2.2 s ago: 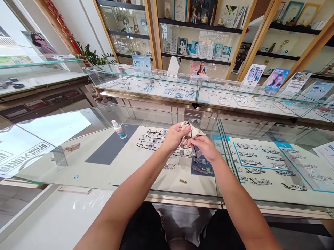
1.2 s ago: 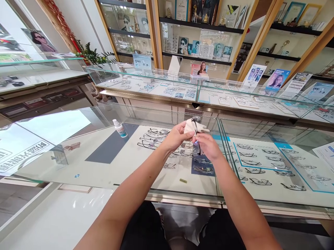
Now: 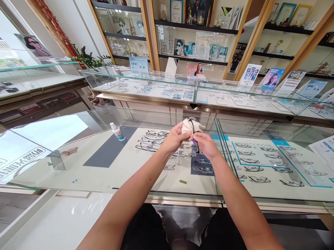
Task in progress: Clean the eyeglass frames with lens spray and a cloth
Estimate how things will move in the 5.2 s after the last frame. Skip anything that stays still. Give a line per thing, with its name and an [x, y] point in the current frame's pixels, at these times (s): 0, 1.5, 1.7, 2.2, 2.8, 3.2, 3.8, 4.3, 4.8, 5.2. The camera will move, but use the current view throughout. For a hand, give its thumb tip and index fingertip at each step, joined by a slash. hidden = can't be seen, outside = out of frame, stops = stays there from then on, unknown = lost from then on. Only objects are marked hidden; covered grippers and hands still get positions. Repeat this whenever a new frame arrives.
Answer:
cream cleaning cloth: [191, 127] [187, 131] [191, 126] [192, 132] [198, 140] [197, 139] [196, 143] [194, 150] [198, 150] [201, 148]
black half-rim eyeglasses: [194, 135] [188, 137] [197, 132] [210, 126] [203, 129] stops
left hand: [195, 134]/[193, 126] [186, 122]/[187, 132] [187, 122]/[189, 124] [186, 123]/[191, 125] [197, 136]/[198, 144] [201, 137]/[204, 134] [198, 133]/[198, 135] [199, 134]/[199, 137] [197, 134]/[200, 136] [200, 138]/[204, 138]
right hand: [193, 136]/[190, 141] [188, 140]/[185, 144] [198, 133]/[194, 136] [213, 126]/[209, 127] [203, 129]/[198, 130] [200, 130]/[195, 131] [197, 131]/[197, 132] [199, 130]/[198, 131] [201, 129]/[199, 131] [202, 129]/[201, 131]

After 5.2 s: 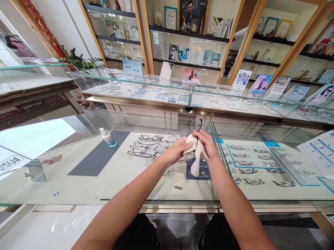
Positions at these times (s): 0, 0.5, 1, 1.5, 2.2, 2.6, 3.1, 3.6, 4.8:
cream cleaning cloth: [196, 153] [192, 154] [188, 154] [185, 155] [195, 144] [194, 139] [182, 128] [195, 138] [195, 136]
black half-rim eyeglasses: [195, 134] [194, 134] [192, 134] [191, 134] [209, 128] [214, 126] [212, 126] [214, 125] [213, 123]
left hand: [194, 143]/[199, 143] [192, 137]/[194, 143] [190, 135]/[192, 142] [190, 135]/[192, 143] [187, 132]/[192, 138] [181, 130]/[188, 133] [183, 134]/[190, 132] [199, 151]/[207, 139] [197, 146]/[200, 150]
right hand: [196, 133]/[195, 136] [195, 134]/[194, 135] [193, 135]/[193, 135] [191, 136]/[191, 136] [211, 128]/[210, 129] [218, 125]/[216, 127] [207, 127]/[206, 130] [204, 129]/[204, 133] [206, 128]/[206, 133]

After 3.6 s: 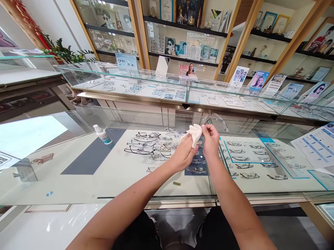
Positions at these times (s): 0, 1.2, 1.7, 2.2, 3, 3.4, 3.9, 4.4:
cream cleaning cloth: [194, 134] [193, 133] [204, 175] [206, 183] [201, 190] stops
black half-rim eyeglasses: [213, 122] [212, 119] [222, 119] [207, 123] [191, 129] [190, 130] [186, 131] [181, 127]
left hand: [198, 147]/[205, 135] [196, 142]/[199, 147] [204, 150]/[201, 159] [212, 192]/[219, 179] [186, 134]/[185, 137] [188, 136]/[189, 134] [187, 135]/[186, 134] [184, 129]/[181, 130]
right hand: [203, 125]/[203, 129] [204, 125]/[204, 130] [225, 120]/[223, 121] [210, 123]/[207, 124] [192, 130]/[192, 132] [190, 132]/[190, 135] [188, 133]/[188, 137] [186, 138]/[184, 131]

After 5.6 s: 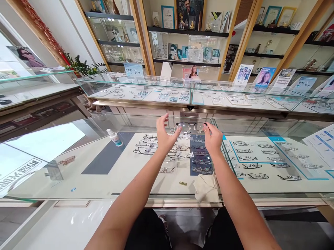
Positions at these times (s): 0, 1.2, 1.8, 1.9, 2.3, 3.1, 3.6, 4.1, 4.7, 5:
black half-rim eyeglasses: [191, 128] [191, 125] [182, 82] [178, 77] [174, 81] [177, 80] [180, 82] stops
left hand: [180, 129]/[170, 115] [186, 129]/[177, 121] [170, 92]/[152, 72] [165, 88]/[143, 65] [162, 90]/[141, 68] [163, 90]/[151, 68] [168, 91]/[154, 72] [174, 97]/[149, 73] [171, 94]/[150, 73] [172, 93]/[154, 73]
right hand: [206, 126]/[202, 125] [207, 126]/[203, 123] [210, 97]/[210, 71] [208, 96]/[210, 62] [198, 102]/[205, 69] [195, 96]/[203, 68] [198, 95]/[207, 72] [196, 99]/[203, 79] [196, 98]/[204, 80] [198, 97]/[208, 77]

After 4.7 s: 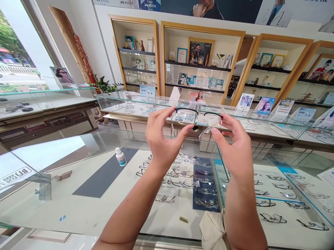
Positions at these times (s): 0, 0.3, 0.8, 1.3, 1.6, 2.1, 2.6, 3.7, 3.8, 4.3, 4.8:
black half-rim eyeglasses: [199, 118] [201, 118] [201, 117] [200, 117] [199, 117] [199, 117] [198, 117] [201, 153] [200, 155] stops
left hand: [192, 125]/[177, 108] [192, 124]/[180, 108] [192, 125]/[180, 109] [191, 124]/[180, 109] [192, 124]/[178, 109] [192, 125]/[177, 108] [192, 124]/[176, 107] [193, 157]/[185, 146] [192, 159]/[185, 148] stops
right hand: [214, 130]/[220, 114] [215, 129]/[225, 113] [215, 130]/[223, 113] [216, 129]/[224, 112] [215, 130]/[223, 112] [216, 129]/[221, 112] [217, 129]/[221, 113] [225, 149]/[220, 147] [222, 153]/[217, 151] [217, 156]/[211, 154] [214, 158]/[209, 154]

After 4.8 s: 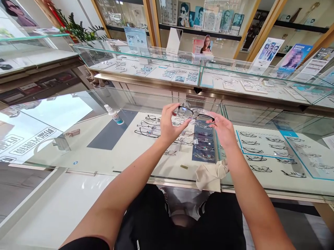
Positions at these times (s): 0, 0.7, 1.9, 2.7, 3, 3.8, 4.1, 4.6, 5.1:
black half-rim eyeglasses: [195, 116] [196, 117] [195, 124] [198, 118] [194, 118] [191, 121] [188, 123] stops
left hand: [190, 119]/[181, 104] [191, 121]/[183, 106] [195, 129]/[196, 113] [200, 125]/[199, 128] [196, 121]/[193, 125] [184, 119]/[185, 120] [185, 125]/[185, 126] [184, 126]/[186, 123] [185, 125]/[188, 125]
right hand: [214, 117]/[208, 113] [215, 118]/[204, 115] [202, 126]/[202, 129] [202, 123]/[200, 123] [198, 127]/[195, 126] [212, 118]/[213, 120] [211, 118]/[212, 120] [210, 117]/[212, 125] [210, 121]/[211, 121]

